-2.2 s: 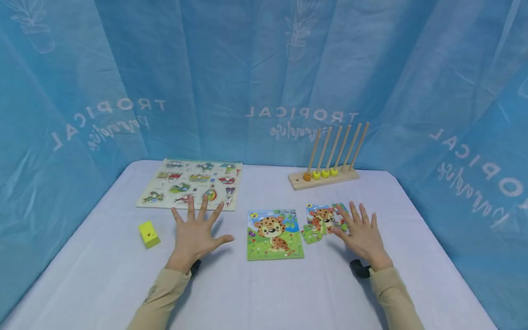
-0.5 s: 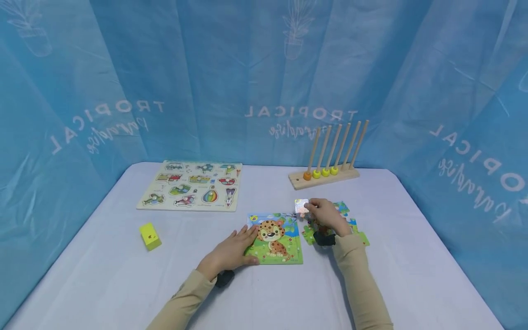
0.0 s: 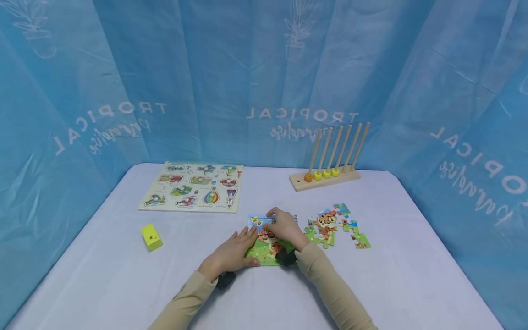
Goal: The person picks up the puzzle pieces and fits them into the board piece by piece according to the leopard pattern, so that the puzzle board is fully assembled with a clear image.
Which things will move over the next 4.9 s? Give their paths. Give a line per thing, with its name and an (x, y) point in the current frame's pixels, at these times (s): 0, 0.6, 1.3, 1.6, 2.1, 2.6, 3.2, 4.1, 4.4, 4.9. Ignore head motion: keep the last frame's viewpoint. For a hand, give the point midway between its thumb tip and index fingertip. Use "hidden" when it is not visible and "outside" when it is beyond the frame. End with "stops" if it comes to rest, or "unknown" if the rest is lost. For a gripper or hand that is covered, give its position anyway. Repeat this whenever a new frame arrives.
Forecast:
leopard forehead puzzle piece: (328, 216) (328, 216) (327, 216) (327, 215) (291, 221) (269, 224) stops
blue corner puzzle piece with leaves: (342, 210) (342, 210) (342, 210) (342, 210) (342, 210) (342, 210) (342, 210) (342, 210) (335, 207) (283, 222)
right hand: (260, 219) (260, 219) (322, 214) (324, 215) (292, 214) (270, 219) (274, 212) (333, 209) (329, 205) (282, 221)

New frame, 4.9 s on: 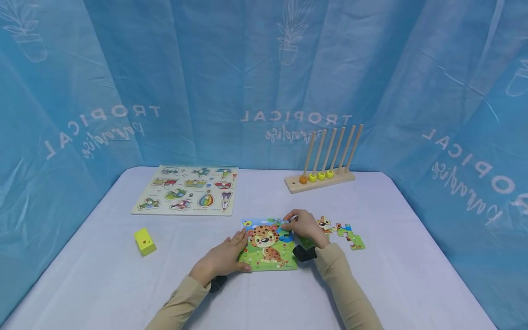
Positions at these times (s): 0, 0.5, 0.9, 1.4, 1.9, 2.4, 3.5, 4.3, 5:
leopard cheek and grass puzzle piece: (309, 225) (309, 225) (309, 225) (309, 225) (309, 225) (309, 227) (253, 237) stops
right hand: (278, 223) (278, 226) (283, 220) (306, 220) (303, 218) (310, 226) (253, 238) (311, 219) (316, 224)

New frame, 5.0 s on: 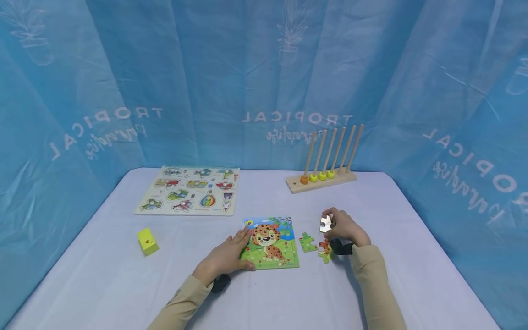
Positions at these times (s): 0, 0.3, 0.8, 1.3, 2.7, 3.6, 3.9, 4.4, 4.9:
leopard face puzzle piece: (326, 224) (304, 220) (266, 236) stops
blue and green edge puzzle piece: (341, 229) (341, 229) (341, 229) (341, 229) (327, 226) (321, 229) (324, 228) (291, 235) (284, 236)
right hand: (317, 224) (298, 214) (262, 230) (261, 231) (322, 224) (312, 229) (315, 227) (290, 230) (277, 233)

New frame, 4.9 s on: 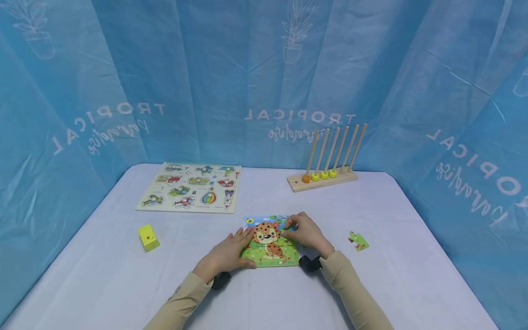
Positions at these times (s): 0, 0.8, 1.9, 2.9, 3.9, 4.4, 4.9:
green grass corner puzzle piece: (307, 240) (305, 238) (283, 241) (254, 255) stops
leopard body puzzle piece: (326, 250) (326, 250) (326, 250) (326, 250) (326, 251) (321, 232) (310, 226)
right hand: (278, 232) (297, 228) (279, 237) (250, 244) (317, 241) (311, 230) (304, 222)

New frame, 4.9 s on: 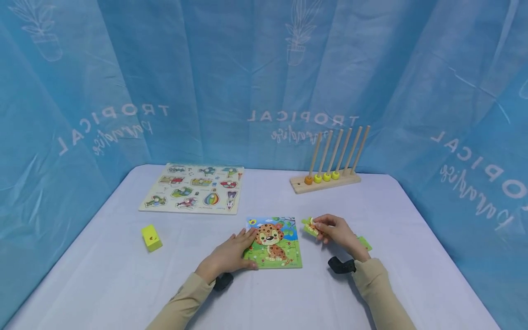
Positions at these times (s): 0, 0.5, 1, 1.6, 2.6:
leopard body puzzle piece: (313, 228) (277, 251) (274, 253) stops
right hand: (307, 224) (269, 250) (268, 244) (315, 227) unknown

